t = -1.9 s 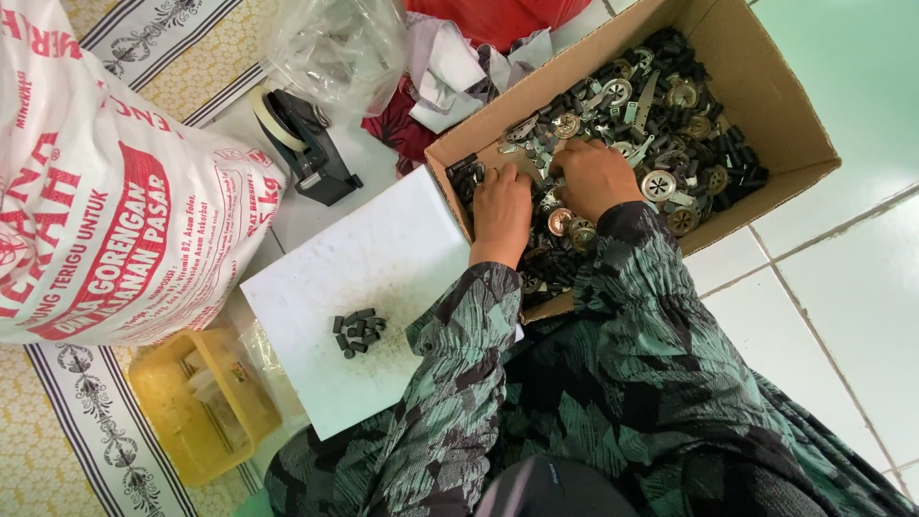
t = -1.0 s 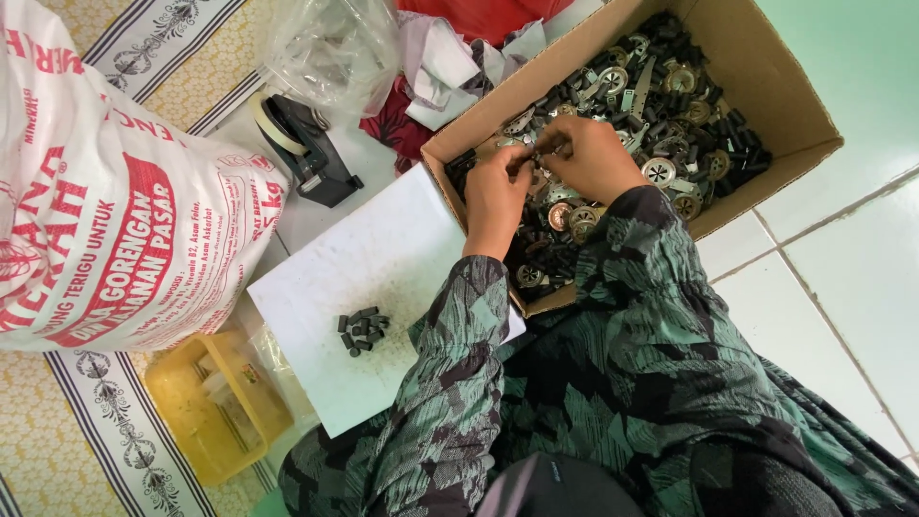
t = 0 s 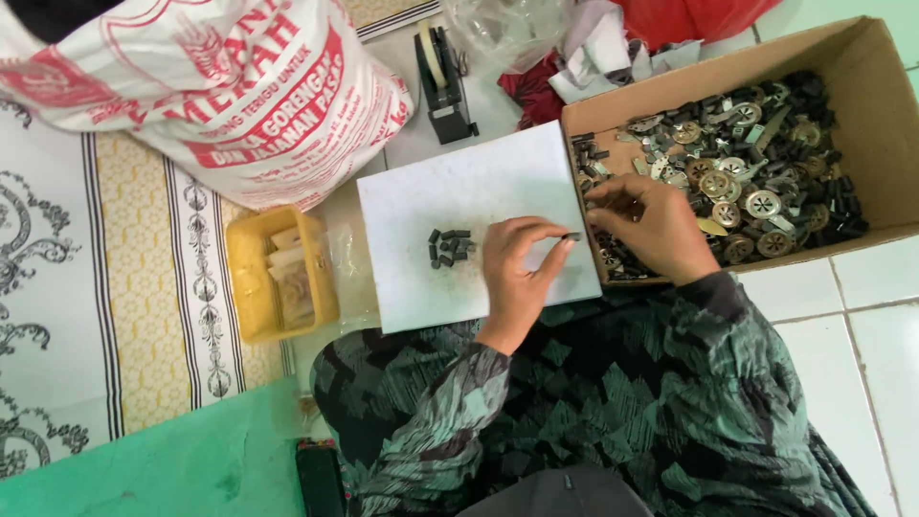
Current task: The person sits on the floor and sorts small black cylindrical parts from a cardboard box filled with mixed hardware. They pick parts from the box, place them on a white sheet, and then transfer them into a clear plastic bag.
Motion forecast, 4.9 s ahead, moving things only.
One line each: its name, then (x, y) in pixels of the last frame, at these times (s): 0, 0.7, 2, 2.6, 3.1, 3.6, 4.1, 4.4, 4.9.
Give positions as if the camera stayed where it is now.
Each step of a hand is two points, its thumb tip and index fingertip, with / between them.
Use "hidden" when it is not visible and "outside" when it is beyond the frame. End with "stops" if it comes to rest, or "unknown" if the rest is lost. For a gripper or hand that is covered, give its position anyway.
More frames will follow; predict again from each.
small black cylinder: (572, 236) (453, 264) hidden hidden hidden hidden hidden hidden hidden
left hand: (573, 238)/(564, 230) (457, 268)/(446, 259) (567, 210)/(568, 176) (621, 262)/(647, 196) (580, 223)/(615, 184) (592, 205)/(619, 176) (640, 163)/(642, 154) (649, 161)/(659, 137) (637, 150)/(675, 130)
right hand: (590, 219)/(595, 197) (479, 246)/(475, 232) (653, 173)/(651, 156) (661, 220)/(661, 189) (629, 224)/(622, 231) (640, 216)/(641, 194) (622, 229)/(636, 188) (624, 222)/(627, 229) (676, 173)/(685, 143)

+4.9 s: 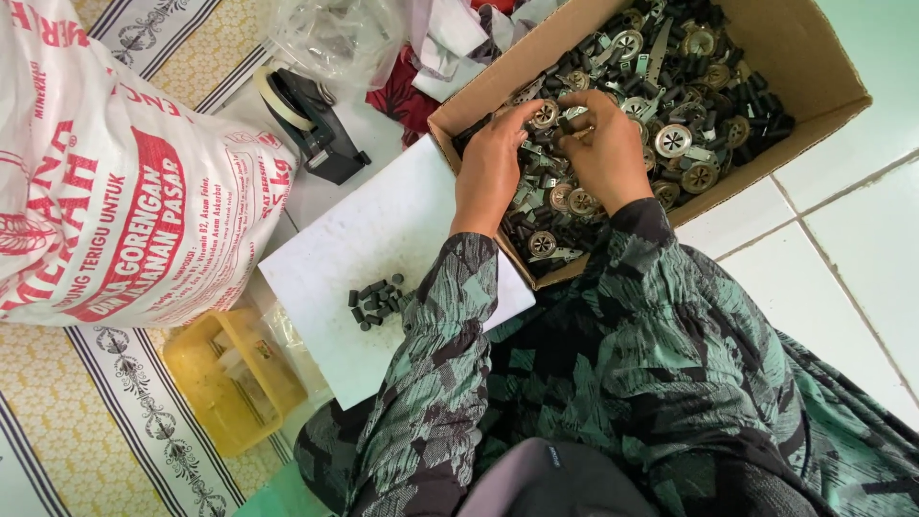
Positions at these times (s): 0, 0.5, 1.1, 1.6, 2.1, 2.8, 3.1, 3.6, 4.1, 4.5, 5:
small black cylinder: (566, 125) (562, 108) (532, 121) (524, 133) (427, 245) (333, 317) (372, 294) (372, 294) hidden hidden hidden
left hand: (512, 135)/(540, 101) (522, 127)/(539, 120) (526, 136)/(537, 93) (520, 142)/(530, 87) (378, 282)/(356, 249) (330, 334)/(319, 317) (332, 339)/(327, 324) (338, 336)/(334, 326) (301, 351)/(298, 328) (328, 335)/(317, 316) (442, 262)/(444, 227)
right hand: (564, 141)/(561, 106) (560, 120)/(562, 97) (540, 131)/(537, 110) (534, 139)/(526, 119) (433, 249)/(422, 233) (345, 315)/(333, 311) (382, 290)/(369, 286) (382, 295)/(371, 288) (393, 283)/(379, 271) (480, 184)/(471, 165) (522, 179)/(511, 160)

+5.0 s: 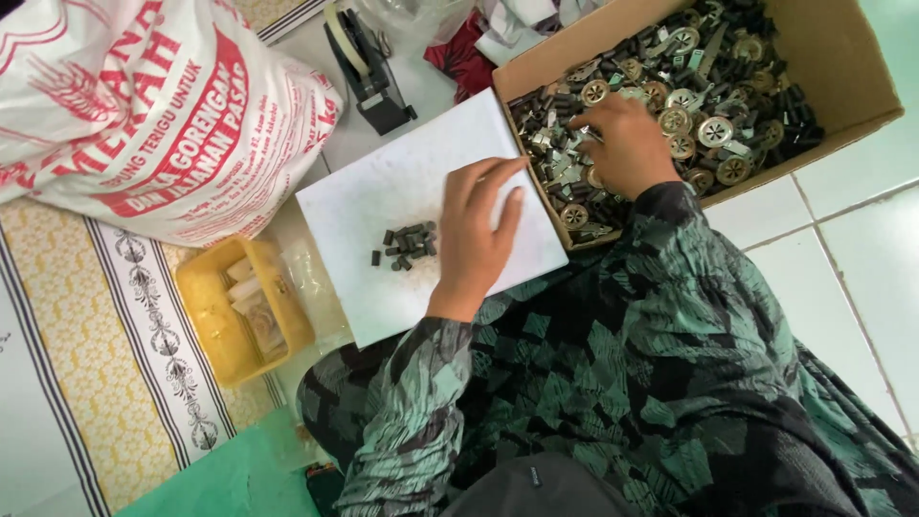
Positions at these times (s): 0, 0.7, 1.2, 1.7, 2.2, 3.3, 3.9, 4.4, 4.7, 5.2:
left hand: (520, 191)/(524, 160) (551, 144)/(553, 135) (557, 146)/(565, 137) (564, 144)/(568, 139) (562, 145)/(568, 134) (606, 112)/(591, 115) (592, 104)/(614, 76) (602, 99)/(614, 53) (602, 91)/(613, 49) (382, 216)/(364, 187)
right hand: (583, 144)/(575, 125) (616, 157)/(608, 148) (597, 162)/(590, 161) (588, 165)/(586, 169) (590, 170)/(594, 171) (584, 169)/(597, 179) (615, 98)/(614, 85) (618, 96)/(613, 86) (617, 90)/(615, 86) (550, 140)/(549, 126)

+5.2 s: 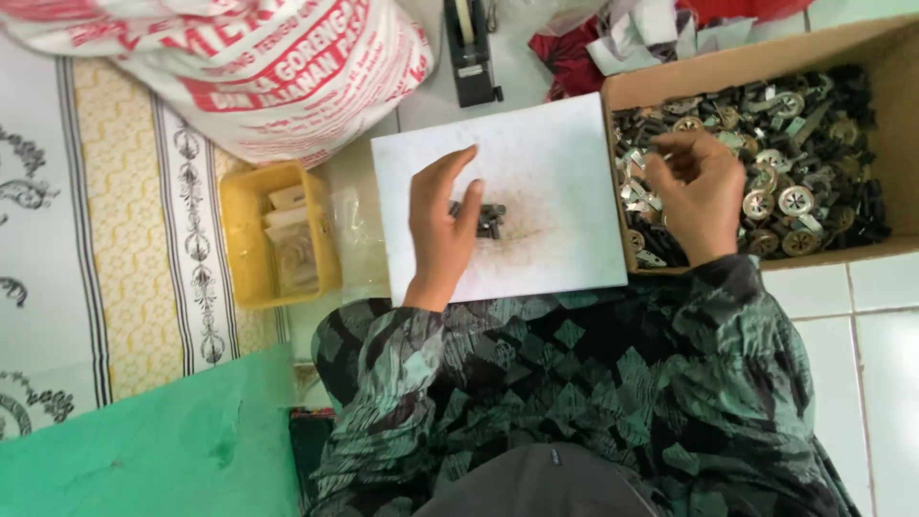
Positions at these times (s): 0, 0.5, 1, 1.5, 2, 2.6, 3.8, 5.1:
clear plastic bag: (358, 230) (358, 230) (358, 230) (358, 230) (358, 230) (377, 208) (392, 328) (467, 299)
pile of small black cylinders: (482, 220) (454, 229) (461, 233) (449, 233) (455, 233) (464, 233) stops
left hand: (478, 183)/(472, 149) (432, 243)/(421, 212) (435, 249)/(437, 225) (429, 252)/(421, 219) (287, 317)/(267, 292) (277, 332)/(264, 311) (319, 348)/(310, 292) (371, 331)/(378, 317)
right hand: (655, 159)/(658, 145) (451, 225)/(444, 216) (476, 234)/(458, 218) (455, 226)/(435, 205) (401, 263)/(382, 238) (384, 267)/(381, 259) (439, 340)/(412, 338) (561, 284)/(560, 283)

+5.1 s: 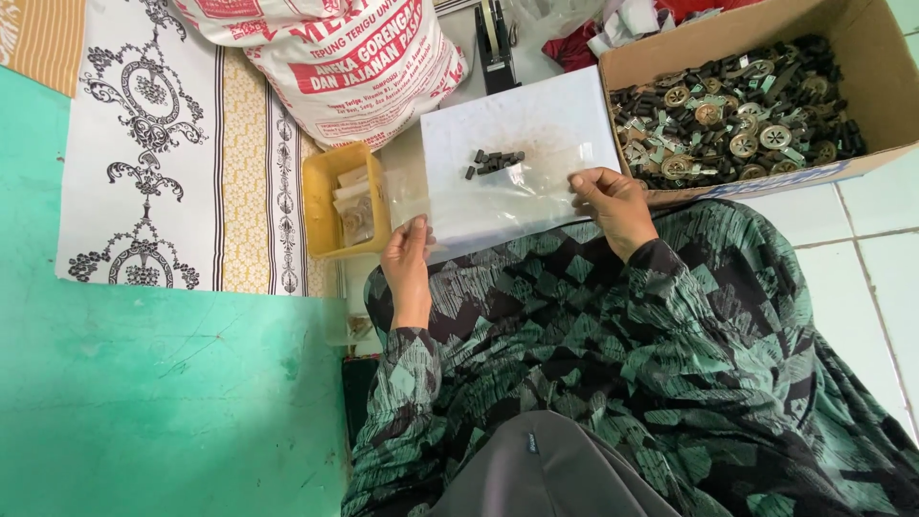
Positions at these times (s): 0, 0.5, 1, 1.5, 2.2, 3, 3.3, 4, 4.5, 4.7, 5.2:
clear plastic bag: (495, 201) (501, 196) (517, 199) (512, 198) (438, 183) (427, 218) (463, 222) (469, 247) (498, 265) (522, 249) (570, 214)
left hand: (419, 222)/(424, 218) (416, 209)/(423, 209) (444, 225)/(448, 230) (462, 218)/(466, 229) (421, 181)/(360, 101) (415, 195)/(416, 187) (447, 242)/(445, 224) (403, 252)/(409, 261) (481, 242)/(460, 201) (548, 236)/(555, 201) (596, 178)/(603, 172)
right hand: (570, 178)/(572, 184) (582, 165)/(577, 179) (597, 156)/(595, 175) (590, 157)/(615, 135) (456, 143)/(457, 137) (433, 161)/(433, 148) (489, 128)/(489, 116) (543, 175)/(520, 169) (543, 230)/(523, 240) (550, 238)/(536, 244) (653, 143)/(645, 142)

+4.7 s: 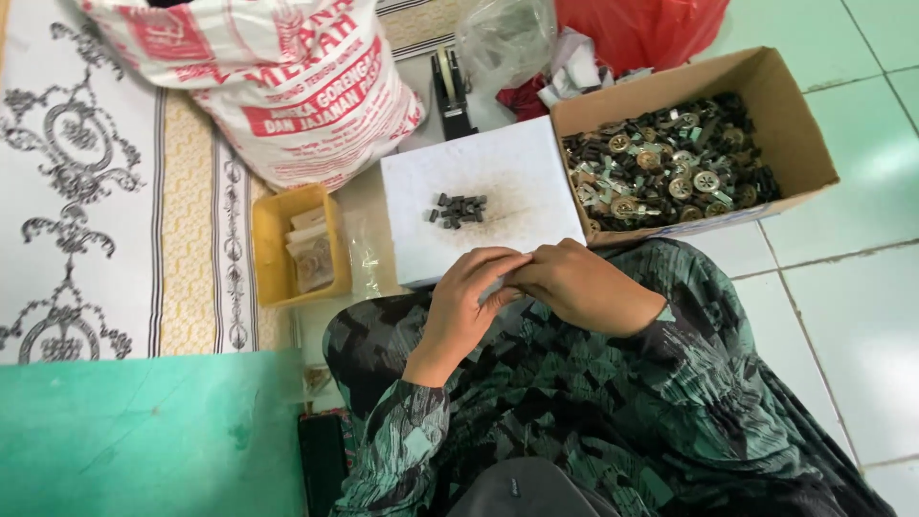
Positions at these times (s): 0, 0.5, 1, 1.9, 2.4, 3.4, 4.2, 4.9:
clear plastic bag: (498, 299) (536, 260) (547, 244) (551, 245) (545, 251) (518, 300) (436, 340) (426, 353)
small black cylinder: hidden hidden hidden hidden hidden (478, 223) (479, 251) (500, 268)
left hand: (523, 285)/(529, 252) (558, 223)/(564, 219) (559, 206)/(562, 207) (561, 212)/(564, 210) (558, 214)/(560, 211) (528, 298)/(528, 295) (429, 336)/(428, 335) (403, 349)/(403, 350)
right hand: (523, 286)/(509, 291) (606, 191)/(599, 190) (595, 179)/(583, 152) (620, 172)/(618, 169) (609, 171)/(606, 167) (484, 225)/(479, 217) (469, 224)/(466, 222) (497, 270)/(496, 264)

